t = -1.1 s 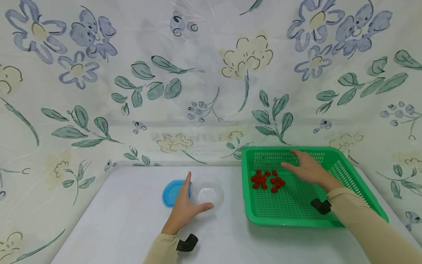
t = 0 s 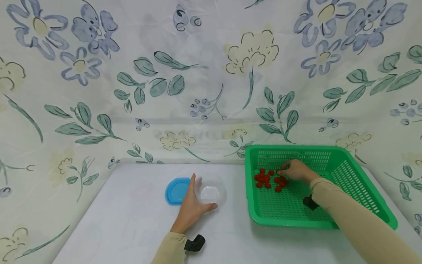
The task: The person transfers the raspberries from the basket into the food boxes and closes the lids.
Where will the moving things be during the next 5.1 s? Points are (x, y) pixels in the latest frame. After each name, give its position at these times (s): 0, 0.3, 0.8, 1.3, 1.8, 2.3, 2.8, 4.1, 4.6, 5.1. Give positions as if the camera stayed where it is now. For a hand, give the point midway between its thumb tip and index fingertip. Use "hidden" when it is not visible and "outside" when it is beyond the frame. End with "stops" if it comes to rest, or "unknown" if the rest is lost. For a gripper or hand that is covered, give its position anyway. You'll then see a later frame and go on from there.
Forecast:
red raspberry: (279, 172) (279, 172) (278, 173) (278, 170) (275, 164) (271, 160) (265, 159) (218, 183) (208, 186) (212, 186)
right hand: (269, 170) (268, 171) (267, 172) (267, 169) (263, 163) (259, 159) (253, 159) (208, 183) (198, 185) (202, 185)

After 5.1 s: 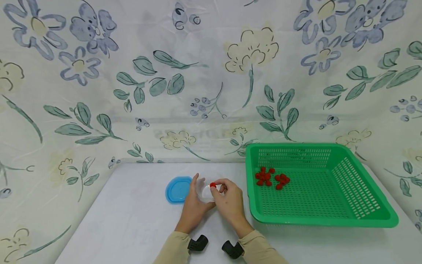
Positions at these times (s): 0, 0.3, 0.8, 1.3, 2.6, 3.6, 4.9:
red raspberry: (213, 185) (215, 186) (215, 187) (219, 189) (220, 193) stops
right hand: (203, 184) (205, 185) (205, 186) (205, 186) (210, 170) (248, 150) (265, 152)

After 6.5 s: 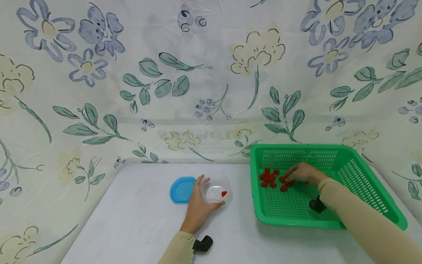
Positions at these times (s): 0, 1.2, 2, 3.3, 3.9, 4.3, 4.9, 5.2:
red raspberry: (288, 177) (279, 167) (269, 166) (241, 181) (225, 185) (217, 187) stops
right hand: (274, 177) (266, 167) (256, 166) (230, 182) (214, 186) (207, 188) stops

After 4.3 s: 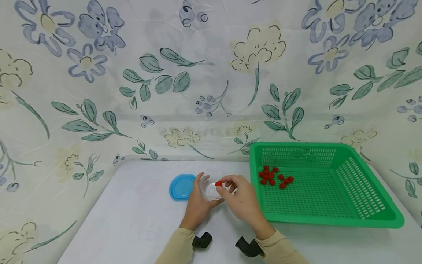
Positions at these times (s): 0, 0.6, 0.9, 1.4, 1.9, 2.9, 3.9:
red raspberry: (218, 183) (218, 182) (219, 183) (219, 186) (220, 188) hidden (217, 195)
right hand: (209, 184) (208, 182) (209, 182) (208, 185) (208, 186) (202, 184) (222, 170)

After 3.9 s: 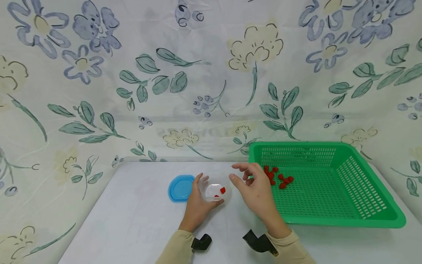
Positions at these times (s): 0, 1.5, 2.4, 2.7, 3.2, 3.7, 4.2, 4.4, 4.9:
right hand: (220, 170) (267, 142) (272, 149) (275, 156) (278, 166) (279, 174) (278, 179) (278, 179) (277, 175)

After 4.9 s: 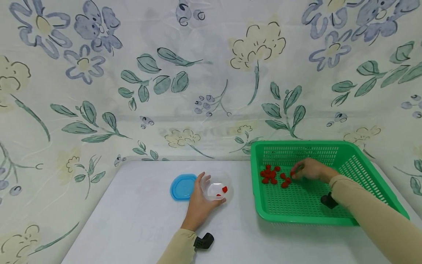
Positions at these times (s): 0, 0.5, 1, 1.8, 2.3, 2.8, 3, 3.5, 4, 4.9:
red raspberry: (292, 176) (288, 169) (285, 163) (278, 163) (268, 168) (255, 174) (249, 176) (231, 184) (220, 189) (219, 188)
right hand: (279, 175) (274, 169) (271, 162) (263, 165) (254, 169) (242, 176) (235, 178) (219, 184) (208, 188) (207, 187)

